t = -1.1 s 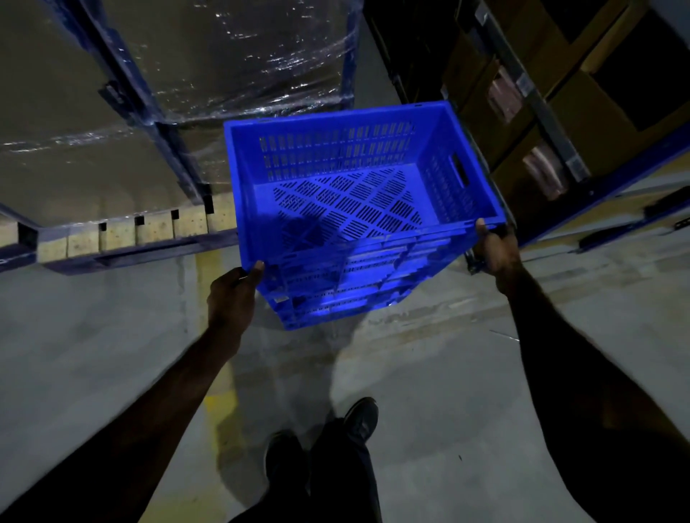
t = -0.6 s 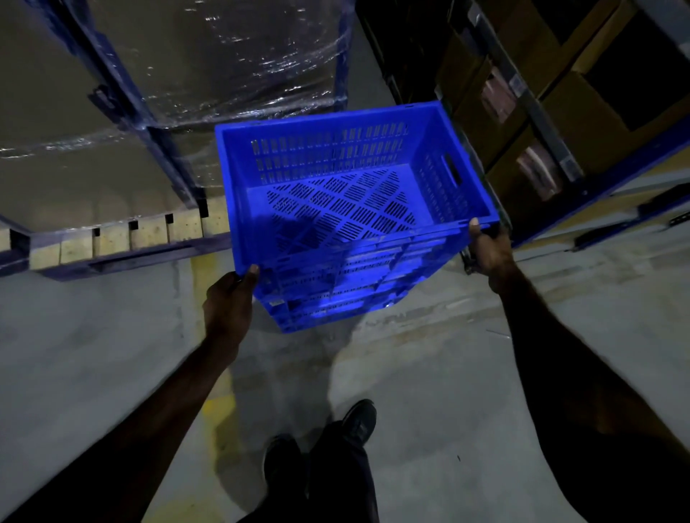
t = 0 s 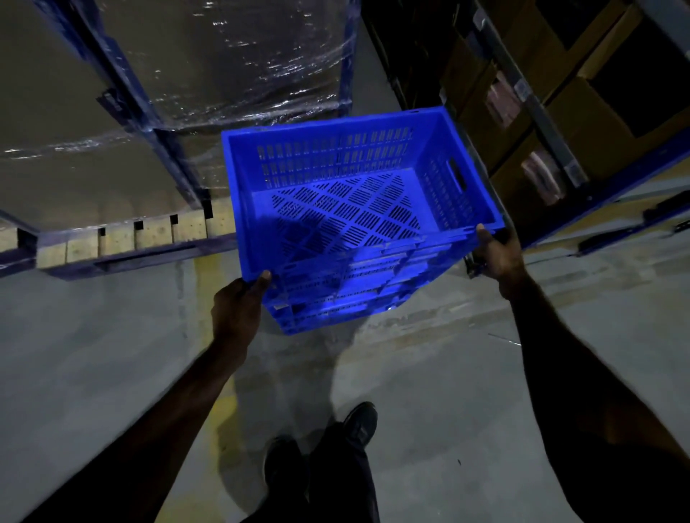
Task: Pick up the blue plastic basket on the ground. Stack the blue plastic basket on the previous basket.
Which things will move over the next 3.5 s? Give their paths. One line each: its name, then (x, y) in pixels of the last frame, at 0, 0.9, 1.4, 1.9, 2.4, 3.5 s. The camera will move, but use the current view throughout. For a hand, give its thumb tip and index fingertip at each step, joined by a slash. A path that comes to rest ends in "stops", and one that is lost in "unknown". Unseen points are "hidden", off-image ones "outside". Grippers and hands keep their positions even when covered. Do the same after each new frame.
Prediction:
left hand: (267, 268)/(265, 286) (282, 199)/(259, 151) (308, 175)/(305, 120) (336, 176)/(332, 116) (330, 166)/(320, 122) (255, 230)/(221, 178)
right hand: (479, 223)/(482, 231) (363, 242)/(377, 224) (346, 243)/(371, 225) (345, 239)/(368, 224) (346, 242)/(368, 223) (454, 218)/(487, 175)

